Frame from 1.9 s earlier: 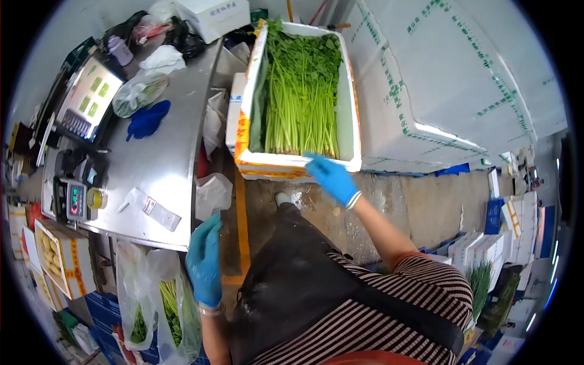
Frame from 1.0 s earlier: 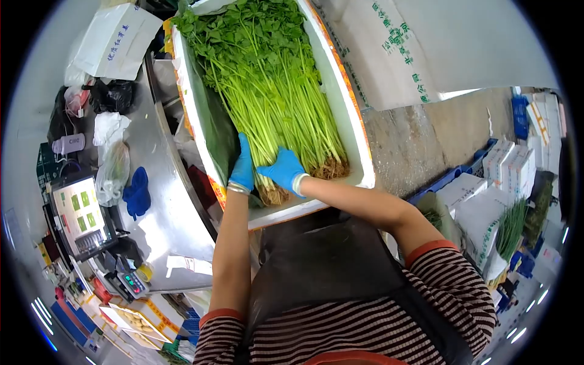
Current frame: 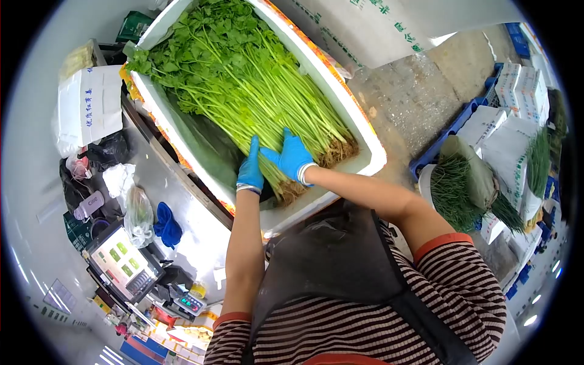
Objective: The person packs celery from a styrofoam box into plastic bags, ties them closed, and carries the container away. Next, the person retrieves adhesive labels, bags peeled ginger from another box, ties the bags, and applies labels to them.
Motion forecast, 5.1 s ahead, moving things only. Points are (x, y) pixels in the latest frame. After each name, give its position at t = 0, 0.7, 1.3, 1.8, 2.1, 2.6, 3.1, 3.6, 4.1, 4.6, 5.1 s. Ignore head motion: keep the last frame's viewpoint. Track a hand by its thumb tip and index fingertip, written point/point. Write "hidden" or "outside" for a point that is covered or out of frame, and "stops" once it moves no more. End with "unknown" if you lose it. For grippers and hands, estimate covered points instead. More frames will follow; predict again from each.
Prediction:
large celery bunch: (233, 123) (217, 127) (196, 133) (158, 182) (90, 260) (146, 250) (160, 238) (213, 176) (141, 191) (141, 178) (257, 135)
loose celery stalk: hidden hidden hidden hidden hidden hidden (267, 97) (286, 89) (274, 123) (122, 10) hidden
left hand: (261, 163)/(255, 137) (206, 150)/(224, 139) (182, 140)/(222, 107) (143, 206)/(171, 158) (101, 301)/(93, 243) (139, 285)/(149, 260) (149, 271)/(155, 230) (182, 189)/(216, 142) (134, 238)/(143, 169) (149, 203)/(161, 162) (254, 156)/(256, 136)
right hand: (261, 155)/(288, 132) (235, 182)/(247, 149) (246, 122)/(265, 79) (231, 113)/(227, 77) (229, 116)/(225, 80) (257, 159)/(273, 149) (280, 130)/(284, 132) (305, 113)/(305, 116) (290, 125)/(280, 145) (101, 17)/outside (298, 153)/(303, 125)

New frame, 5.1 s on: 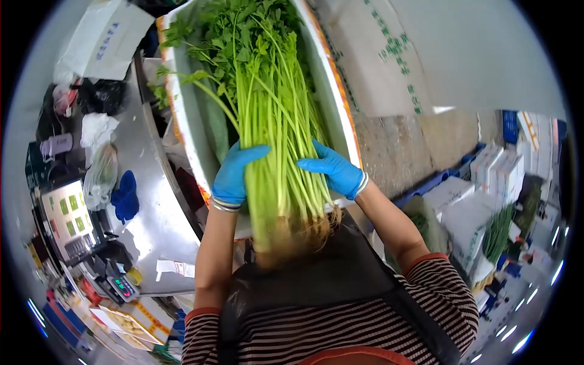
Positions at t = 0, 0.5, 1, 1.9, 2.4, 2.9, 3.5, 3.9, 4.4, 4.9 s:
large celery bunch: (274, 132) (275, 145) (273, 145) (268, 150) (269, 145) (229, 220) (208, 357) (201, 354) (255, 350) (260, 311)
left hand: (265, 150)/(270, 134) (253, 174)/(261, 162) (256, 185)/(270, 180) (279, 244)/(281, 226) (304, 211)/(272, 177) (263, 320)/(242, 319) outside outside outside outside
right hand: (301, 162)/(305, 142) (322, 170)/(323, 155) (313, 148)/(303, 145) (271, 150)/(261, 155) (280, 136)/(256, 155) (241, 326)/(197, 292) outside outside (243, 362)/(237, 362) (248, 316)/(243, 315)

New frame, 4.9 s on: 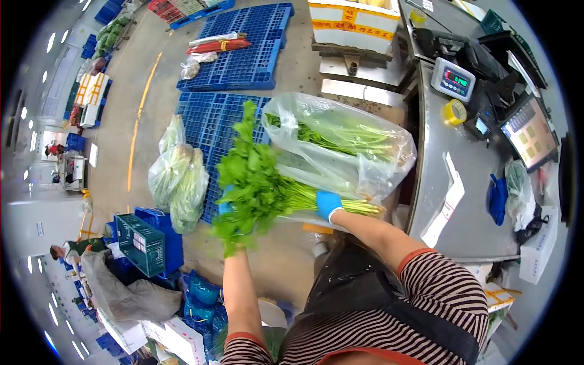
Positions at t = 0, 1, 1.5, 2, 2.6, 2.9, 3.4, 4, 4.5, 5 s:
large celery bunch: (285, 193) (307, 179) (317, 201) (316, 207) (316, 207) hidden hidden hidden hidden hidden
small celery bunch: hidden hidden hidden hidden hidden hidden (456, 315) (460, 314) (466, 322) (467, 344)
clear plastic bag of celery: (306, 190) (313, 178) (323, 207) (470, 291) stops
left hand: (232, 192)/(244, 183) (216, 172)/(223, 155) (235, 201)/(240, 196) (213, 211)/(206, 203) (458, 346)/(463, 341) (443, 331)/(442, 328) (437, 325)/(447, 309) (447, 323)/(447, 318) (459, 327)/(457, 325) (473, 335)/(469, 335)
right hand: (317, 206)/(320, 198) (400, 213)/(409, 212) (381, 242)/(382, 236) (382, 332)/(388, 321) (438, 359)/(442, 354) outside/(441, 362) (435, 362)/(442, 360) (437, 359)/(444, 356) (462, 330)/(461, 320) (463, 346)/(463, 342)

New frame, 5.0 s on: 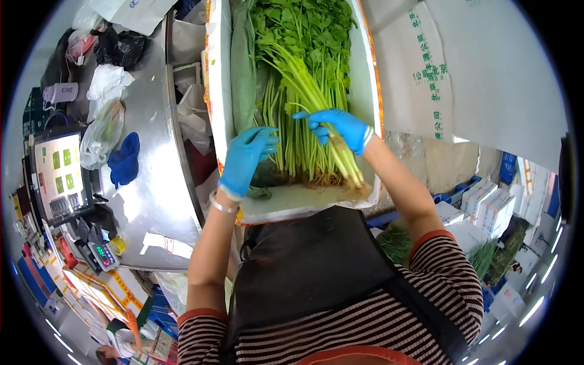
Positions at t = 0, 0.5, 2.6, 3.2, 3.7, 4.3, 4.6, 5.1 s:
small celery bunch: (310, 96) (342, 75) (313, 110) (333, 106) (292, 69) (269, 115) (271, 159) (250, 205)
left hand: (267, 133)/(275, 130) (306, 105)/(302, 107) (310, 148)/(323, 146) (341, 138)/(345, 128) (310, 146)/(311, 118) (297, 218)/(291, 190) (292, 246)/(290, 219) (282, 261)/(284, 224)
right hand: (310, 117)/(302, 123) (373, 120)/(344, 113) outside (350, 181)/(350, 167) (348, 98)/(341, 86) (368, 15)/outside (314, 82)/(269, 90) outside

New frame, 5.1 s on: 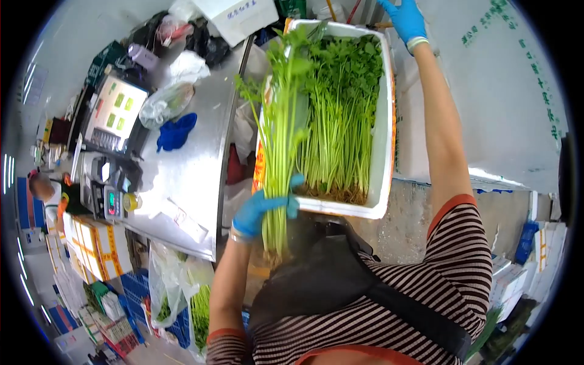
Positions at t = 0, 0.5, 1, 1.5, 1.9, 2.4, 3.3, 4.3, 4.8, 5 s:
small celery bunch: (278, 146) (269, 115) (218, 127) (160, 343) (203, 343) (191, 314) (176, 320) (163, 349) (166, 329) (164, 333)
clear plastic bag of celery: (199, 301) (199, 301) (199, 301) (199, 301) (199, 301) (189, 315) (175, 321) (165, 350) (174, 335) (176, 340)
clear plastic bag of celery: (165, 285) (165, 285) (165, 285) (165, 285) (165, 285) (165, 285) (165, 285) (163, 311) (164, 303) (159, 303)
left hand: (286, 199)/(297, 180) (283, 130)/(289, 111) (259, 156)/(249, 145) (147, 352)/(137, 340) (196, 349)/(189, 346) (190, 345)/(187, 345) (181, 320)/(181, 312) (168, 361)/(163, 357) (161, 338)/(159, 338) (158, 341)/(156, 341)
right hand: (380, 3)/outside (306, 166)/(298, 163) (267, 200)/(262, 172) (198, 315)/(183, 310) (197, 302)/(198, 300) (184, 274)/(186, 269) (203, 294)/(202, 286) (151, 343)/(151, 345) (161, 342)/(162, 342) (159, 338)/(158, 338)

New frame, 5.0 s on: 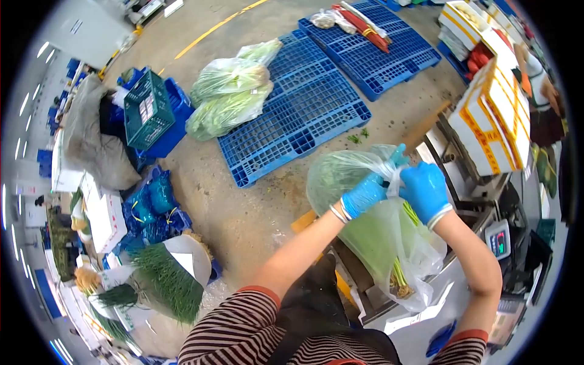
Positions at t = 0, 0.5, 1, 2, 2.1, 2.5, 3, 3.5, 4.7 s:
small celery bunch: (400, 265) (397, 257) (395, 251) (403, 265) (403, 265) hidden hidden hidden hidden
clear plastic bag of celery: (370, 228) (357, 220) (379, 233) (393, 249) (393, 249) (393, 250) (371, 246) (385, 251) (376, 248)
clear plastic bag of celery: (420, 233) (398, 203) (417, 214) (429, 226) (423, 219) (441, 240) (439, 246) (435, 243) (431, 250)
left hand: (402, 187)/(403, 151) (354, 214)/(352, 212) (367, 178)/(370, 160) (412, 290)/(411, 281) (420, 298)/(414, 296) (412, 300)/(413, 297) (371, 308)/(371, 304) (398, 300)/(399, 301) (382, 302)/(388, 286)
right hand: (403, 185)/(405, 181) (389, 166)/(389, 167) (398, 179)/(390, 173) (431, 244)/(443, 214) (423, 251)/(433, 221) (475, 260)/(478, 251) (466, 282)/(469, 267) (450, 285)/(457, 273) (451, 301)/(462, 278)

